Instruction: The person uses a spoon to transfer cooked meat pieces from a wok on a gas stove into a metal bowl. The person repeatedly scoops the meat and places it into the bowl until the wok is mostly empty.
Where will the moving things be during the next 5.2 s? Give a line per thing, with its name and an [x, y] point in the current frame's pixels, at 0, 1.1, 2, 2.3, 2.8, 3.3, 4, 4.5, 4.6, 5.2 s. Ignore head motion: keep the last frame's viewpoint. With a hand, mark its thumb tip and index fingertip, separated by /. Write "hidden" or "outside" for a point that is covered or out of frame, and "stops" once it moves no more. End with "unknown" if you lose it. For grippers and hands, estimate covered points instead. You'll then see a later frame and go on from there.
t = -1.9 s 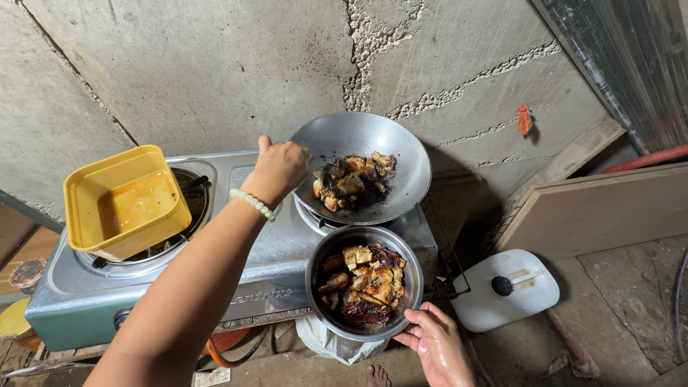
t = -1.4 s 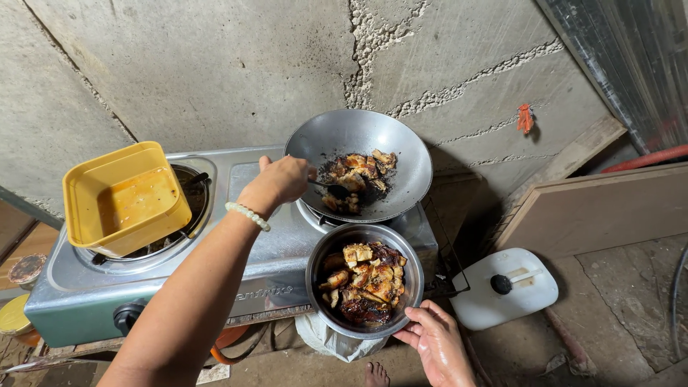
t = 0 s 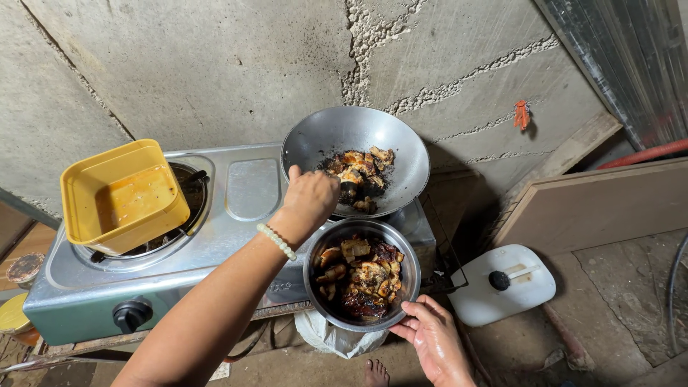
metal spoon: [343, 189] [341, 198] [359, 198] [346, 199] [366, 213] [360, 169] [380, 186] [363, 193] [357, 190] [350, 190]
left hand: [329, 185]/[321, 201] [317, 194]/[339, 197] [327, 191]/[346, 189] [315, 193]/[334, 191] [325, 204]/[344, 205] [329, 165]/[335, 174] [366, 175]/[358, 190] [351, 180]/[338, 200] [339, 173]/[332, 194] [331, 175]/[329, 193]
right hand: [409, 301]/[408, 309] [422, 299]/[424, 306] stops

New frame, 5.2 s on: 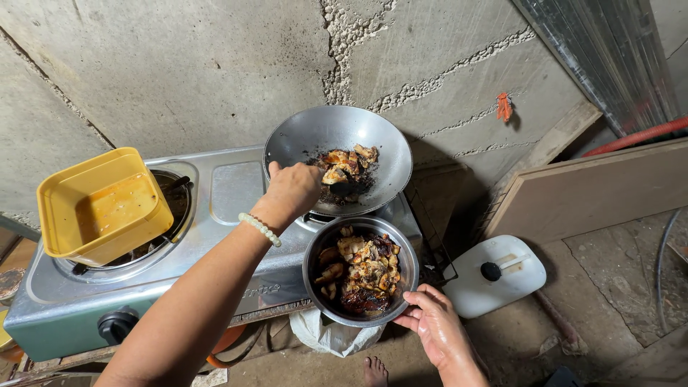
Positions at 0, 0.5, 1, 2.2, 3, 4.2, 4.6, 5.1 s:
round metal bowl: [360, 271] [361, 271] [361, 274] [358, 274] [358, 273] [395, 259] [406, 256] [405, 253]
metal spoon: [331, 187] [344, 196] [349, 143] hidden hidden hidden hidden hidden
small charred meat piece: [367, 155] [367, 155] [367, 155] [371, 184] [374, 183] [372, 182] [371, 184] [367, 186]
left hand: [312, 173]/[311, 192] [299, 186]/[324, 184] [330, 141]/[331, 153] [368, 151]/[361, 162] [353, 178]/[347, 189] [349, 180]/[345, 198] [356, 174]/[344, 192] [344, 187]/[342, 200]
right hand: [408, 292]/[411, 299] [409, 291]/[412, 298] [409, 292]/[411, 300] [407, 293]/[411, 300] [407, 293]/[410, 300] [439, 289]/[438, 293] [451, 280]/[449, 287] [452, 280]/[449, 286]

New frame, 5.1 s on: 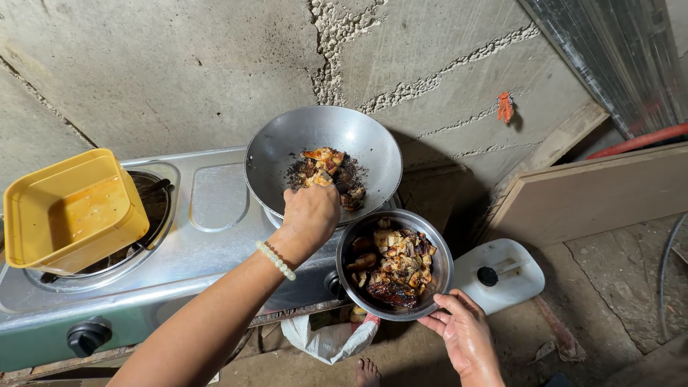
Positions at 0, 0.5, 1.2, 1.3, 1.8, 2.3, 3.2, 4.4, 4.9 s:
round metal bowl: [394, 266] [396, 264] [397, 265] [396, 264] [397, 266] [395, 268] [392, 268] [397, 264] [407, 259]
metal spoon: hidden [343, 197] [370, 210] [376, 216] [375, 225] hidden hidden hidden [358, 190]
small charred meat piece: [353, 198] [356, 198] [390, 231] hidden hidden hidden hidden hidden hidden
left hand: [329, 197]/[327, 211] [327, 195]/[326, 209] [328, 231]/[336, 219] [340, 247]/[348, 233] [340, 241]/[352, 232] [340, 187]/[331, 198] [342, 208]/[333, 217] [316, 198]/[315, 217] [340, 192]/[339, 197]
right hand: [441, 296]/[438, 302] [441, 293]/[440, 298] [441, 296]/[440, 302] [441, 296]/[440, 302] [441, 299]/[440, 305] [438, 301]/[437, 307] [435, 300]/[432, 304] [445, 282]/[454, 288] [458, 273]/[465, 276]

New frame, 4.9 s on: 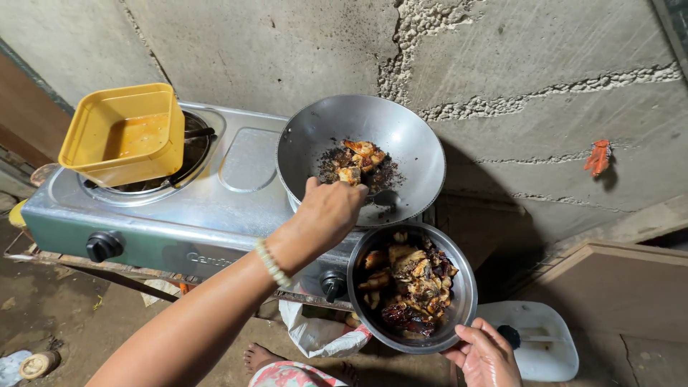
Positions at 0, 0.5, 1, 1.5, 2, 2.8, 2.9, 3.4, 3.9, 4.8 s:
round metal bowl: [413, 287] [424, 289] [419, 286] [417, 287] [417, 286] [385, 308] [366, 312] [301, 296] [288, 275] [287, 273]
metal spoon: [376, 199] [373, 210] [379, 237] [341, 162] [340, 145] [322, 151] [318, 155] [324, 155] [312, 175] [288, 190]
rounded golden meat chunk: [348, 175] [348, 175] [348, 175] [348, 175] [348, 175] [335, 176] [329, 181] [330, 180] [326, 198] [322, 263]
left hand: [356, 195]/[355, 200] [348, 216]/[347, 220] [331, 261]/[345, 246] [316, 165]/[317, 171] [323, 136]/[326, 137] [313, 148]/[298, 167] [305, 146]/[298, 158] [318, 142]/[312, 155] [291, 151]/[306, 164] [239, 172]/[272, 170]
right hand: [462, 325]/[468, 332] [475, 332]/[479, 340] [469, 330]/[474, 338] [465, 333]/[471, 341] [464, 331]/[466, 338] [438, 346]/[437, 346] [421, 346]/[417, 341] [360, 314]/[370, 322] [346, 286]/[351, 291] [344, 282]/[346, 285]

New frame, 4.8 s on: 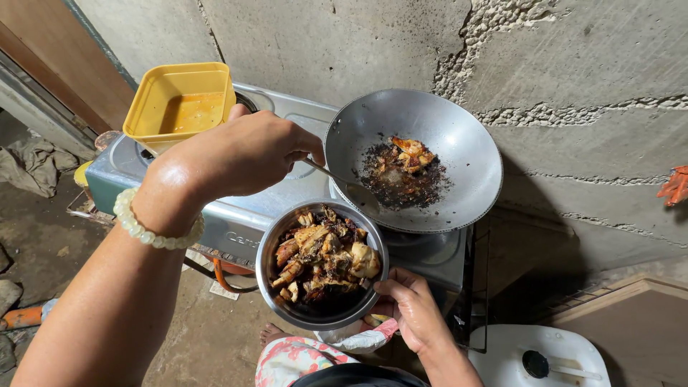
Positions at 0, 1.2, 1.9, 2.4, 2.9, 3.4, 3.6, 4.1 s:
round metal bowl: [323, 266] [324, 268] [324, 269] [322, 266] [329, 274] [342, 272] [339, 271] [330, 273]
metal spoon: [340, 183] [409, 130] [414, 132] [404, 159] [385, 165] [364, 171] [355, 164] [324, 206]
long browned meat piece: [413, 154] [416, 150] [412, 162] [405, 196] [382, 199] [370, 200] [363, 212] [329, 243]
left hand: [296, 159]/[326, 161] [405, 110]/[389, 123] [405, 111]/[395, 124] [389, 136]/[375, 155] [401, 153]/[384, 169] [351, 129]/[365, 152] [324, 113]/[345, 134] [285, 172]/[318, 185]
right hand: [378, 284]/[380, 287] [379, 286]/[376, 286] [378, 287]/[375, 287] [379, 286]/[376, 289] [386, 293]/[384, 296] [399, 299]/[397, 299] [397, 296]/[396, 297] [387, 293]/[393, 297]

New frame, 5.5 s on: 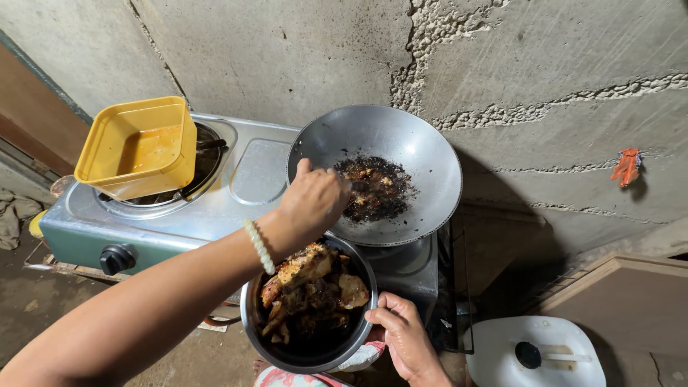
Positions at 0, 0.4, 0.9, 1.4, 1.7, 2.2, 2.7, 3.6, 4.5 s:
metal spoon: [353, 193] [357, 166] [357, 162] [350, 181] [358, 174] [360, 183] [360, 173] [369, 183] [347, 184]
left hand: [336, 195]/[330, 202] [342, 167]/[335, 177] [341, 164]/[337, 167] [329, 176]/[323, 181] [342, 176]/[337, 182] [338, 192]/[332, 192] [335, 188]/[332, 192] [350, 192]/[344, 191] [328, 185]/[323, 188]
right hand: [370, 312]/[383, 320] [372, 311]/[382, 319] [371, 308]/[385, 317] [369, 310]/[379, 318] [368, 309]/[381, 317] [369, 311]/[376, 317] [370, 310]/[380, 317] [369, 303]/[373, 308] [370, 302]/[378, 310]

